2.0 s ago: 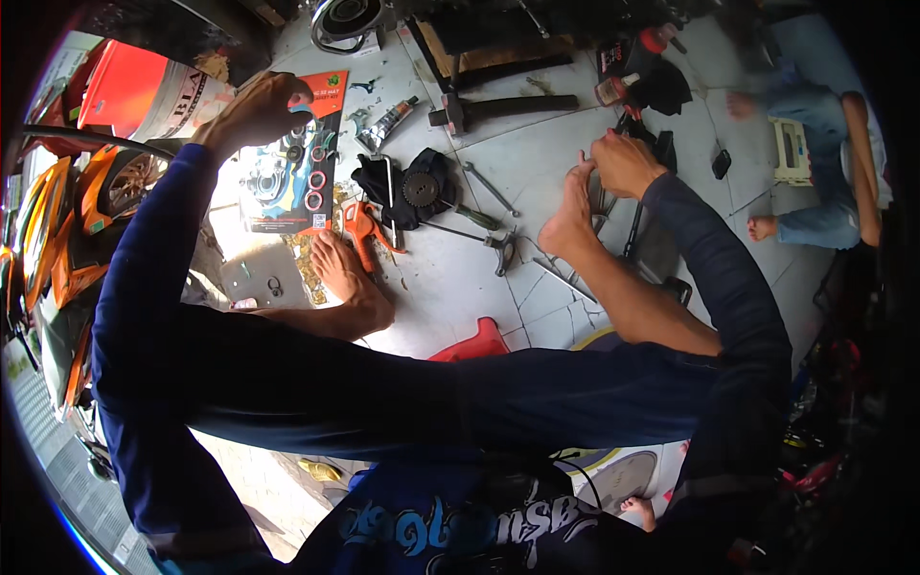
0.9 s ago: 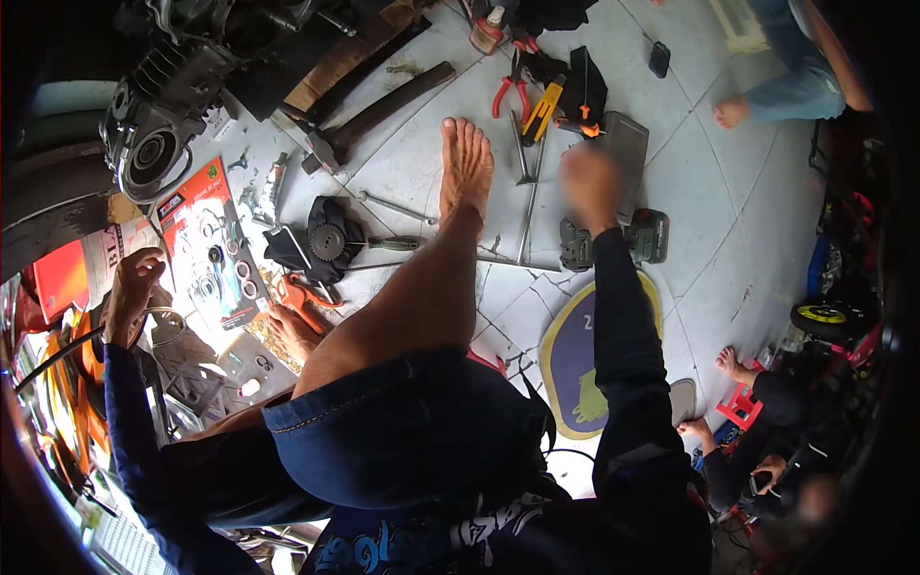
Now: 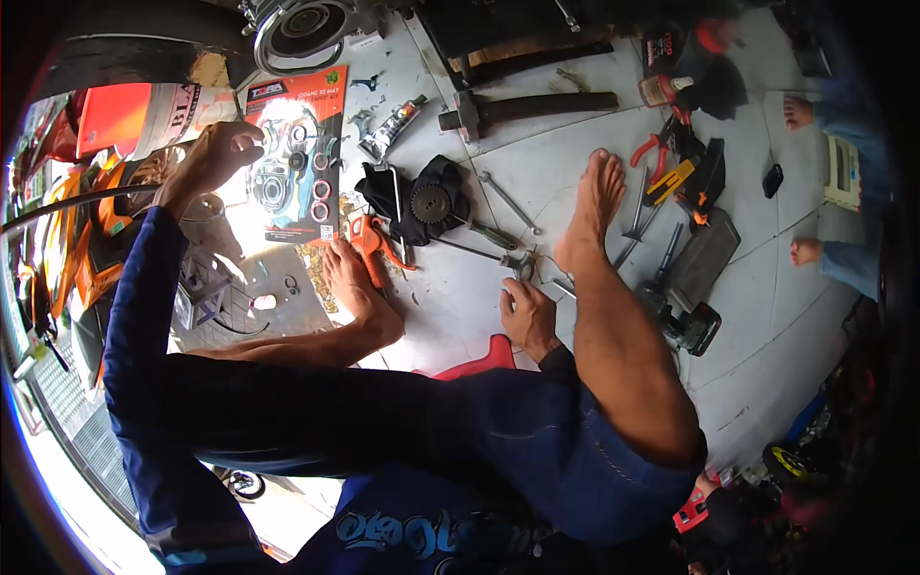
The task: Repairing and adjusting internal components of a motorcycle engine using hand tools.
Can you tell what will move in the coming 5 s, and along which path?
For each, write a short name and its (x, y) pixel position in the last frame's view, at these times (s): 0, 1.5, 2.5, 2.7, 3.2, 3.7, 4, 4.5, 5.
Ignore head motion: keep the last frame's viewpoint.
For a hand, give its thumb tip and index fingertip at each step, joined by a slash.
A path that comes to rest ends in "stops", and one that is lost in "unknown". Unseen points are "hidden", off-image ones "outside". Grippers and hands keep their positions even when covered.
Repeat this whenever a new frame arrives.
left hand: (253, 154)/(254, 142) (332, 188)/(332, 182) (315, 187)/(317, 173) (321, 181)/(323, 166) (322, 182)/(326, 168) (366, 168)/(372, 159) (282, 174)/(288, 170) (179, 326)/(188, 315) (59, 98)/(84, 83)
right hand: (590, 180)/(599, 162) (696, 283)/(698, 274) (453, 163)/(453, 159) (448, 160)/(445, 158) (447, 172)/(442, 167) (440, 198)/(433, 186) (556, 203)/(547, 193) (606, 510)/(617, 491) outside

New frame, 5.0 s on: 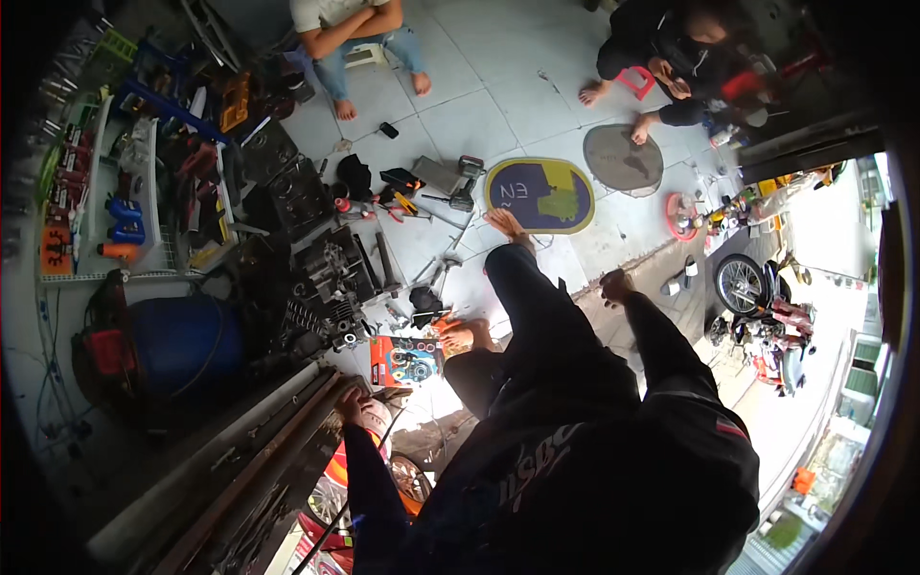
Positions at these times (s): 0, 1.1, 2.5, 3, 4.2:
glass mug of iced coffee: (693, 221) (693, 221) (711, 228) (729, 234) (728, 298)
left hand: (358, 388)/(357, 384) (534, 190)/(524, 189) (681, 247)/(673, 232) (717, 265)/(707, 263) (737, 286)/(733, 297)
right hand: (603, 286)/(598, 287) (695, 344)/(693, 342) (705, 238)/(711, 227) (736, 247)/(734, 219) (759, 298)/(756, 298)

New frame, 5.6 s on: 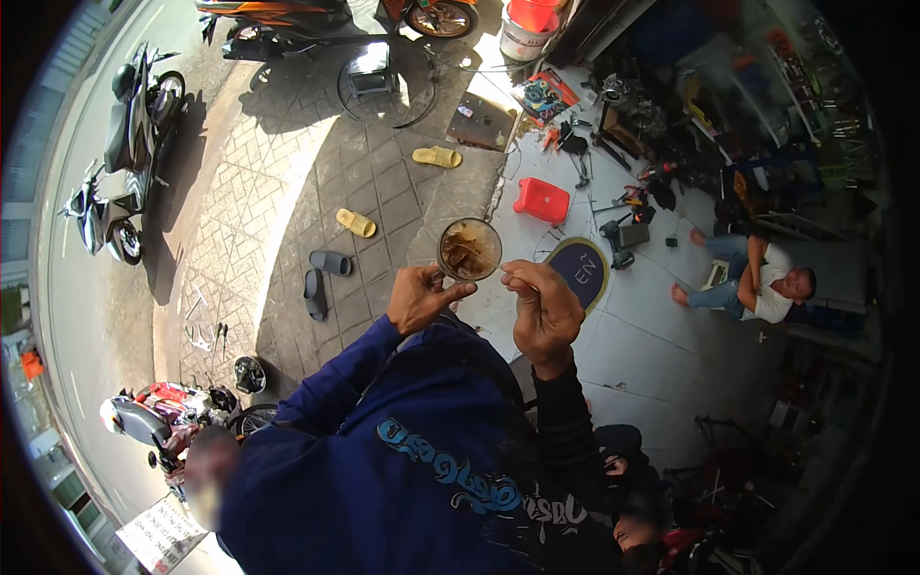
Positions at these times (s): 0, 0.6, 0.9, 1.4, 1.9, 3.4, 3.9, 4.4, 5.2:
glass mug of iced coffee: (469, 250) (470, 247) (474, 250) (474, 246) (477, 261) (561, 456) (521, 447) (485, 450) (579, 371)
long metal spoon: (494, 266) (506, 265) (507, 277) (501, 279) (569, 316) hidden hidden hidden hidden
left hand: (477, 287)/(441, 297) (476, 287)/(438, 291) (477, 292)/(431, 297) (468, 289)/(431, 294) (455, 318)/(417, 303) (426, 481)/(365, 472) (370, 492)/(317, 461) (335, 497)/(280, 458) (501, 371)/(498, 337)
right hand: (517, 276)/(519, 271) (536, 299)/(541, 296) (516, 286)/(523, 279) (517, 291)/(522, 282) (655, 414)/(675, 383) unknown

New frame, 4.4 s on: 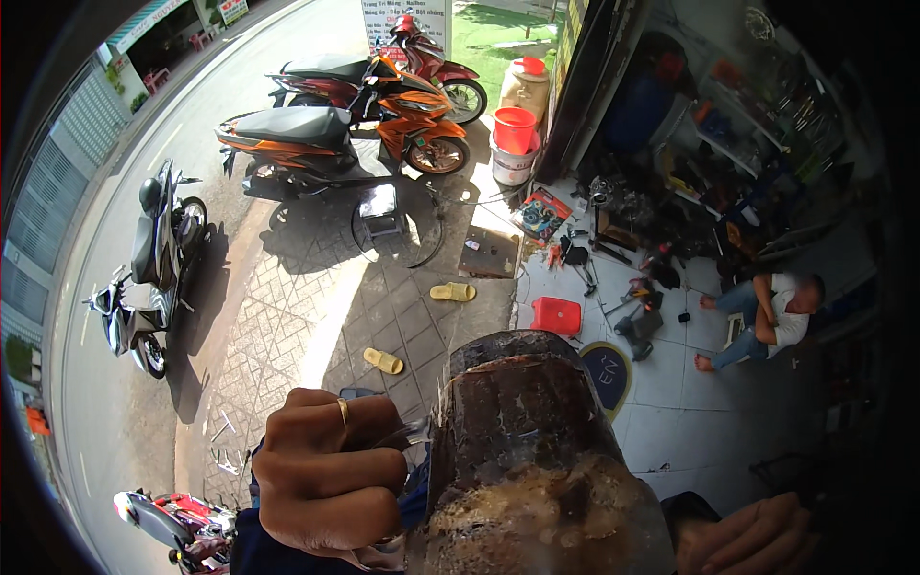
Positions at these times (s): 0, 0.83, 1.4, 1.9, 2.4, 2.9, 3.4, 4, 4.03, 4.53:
glass mug of iced coffee: (529, 453) (598, 443) (562, 469) (468, 551) (459, 537) stops
left hand: (436, 513)/(387, 503) (539, 463)/(532, 436) (537, 442)/(563, 437) (519, 320)/(525, 312) (487, 438)/(487, 431) (489, 448)/(487, 441) (546, 418)/(537, 416) (552, 493)/(553, 492) (550, 494)/(550, 492) (501, 517)/(501, 514)

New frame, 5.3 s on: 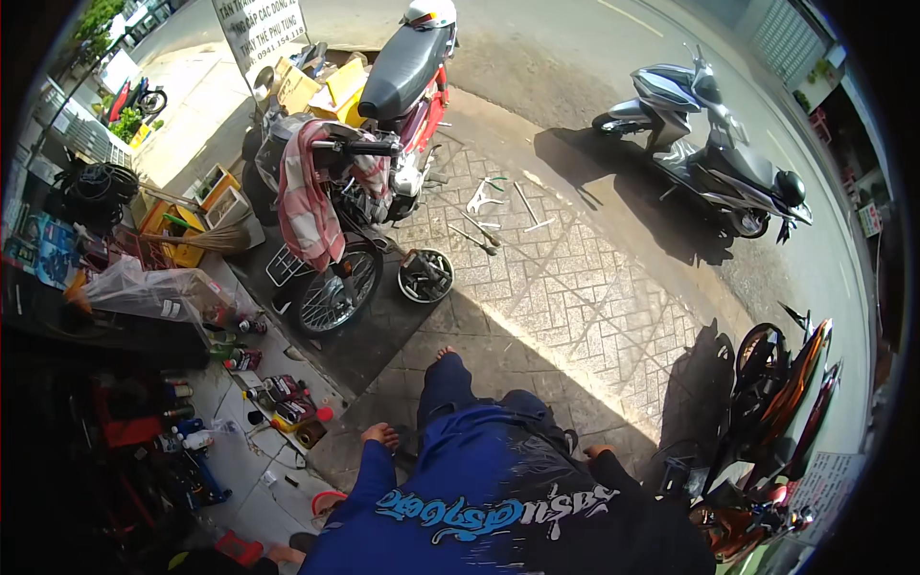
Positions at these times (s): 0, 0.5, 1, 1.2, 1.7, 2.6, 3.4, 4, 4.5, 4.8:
green-handled pliers: (493, 183) (493, 183) (492, 185) (501, 194) (528, 248) (420, 376) outside outside outside outside
left hand: (385, 420)/(386, 419) (408, 368)/(405, 370) (451, 347)/(447, 347) (453, 342)/(450, 341) (541, 367)/(542, 369) (571, 459)/(570, 456) outside (589, 573)/(588, 565) outside outside
right hand: (578, 447)/(580, 445) (549, 232)/(555, 230) (505, 196)/(505, 187) (515, 199)/(514, 190) (544, 258)/(544, 256) (430, 365)/(433, 361) outside outside outside outside

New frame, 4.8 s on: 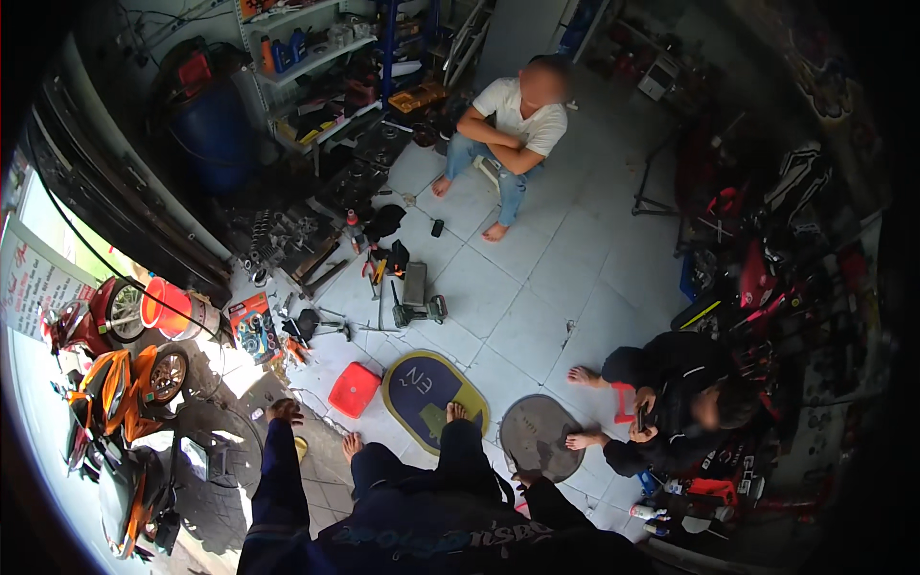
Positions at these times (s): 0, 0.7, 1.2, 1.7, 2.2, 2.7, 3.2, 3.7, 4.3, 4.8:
green-handled pliers: (516, 469) (536, 384) (521, 349) (476, 327) (353, 324) (335, 318) (328, 324) (325, 318) (319, 325) (323, 314)
round metal sprocket: hidden hidden hidden (293, 309) (287, 312) (282, 315) (263, 308) stops
left hand: (288, 399)/(292, 399) (347, 458)/(347, 456) (382, 499)/(388, 499) (301, 431)/(300, 432) (315, 333)/(310, 322) (291, 324)/(277, 318) (284, 315)/(273, 309) (285, 320)/(291, 318) (325, 331)/(320, 318) (292, 325)/(301, 319)
right hand: (509, 477)/(514, 476) (532, 392)/(538, 395) (519, 363)/(524, 366) (479, 342)/(486, 345) (354, 332)/(358, 322) (345, 323)/(341, 313) (337, 330)/(335, 321) (328, 321)/(324, 326) (324, 327)/(317, 334) (329, 321)/(323, 323)

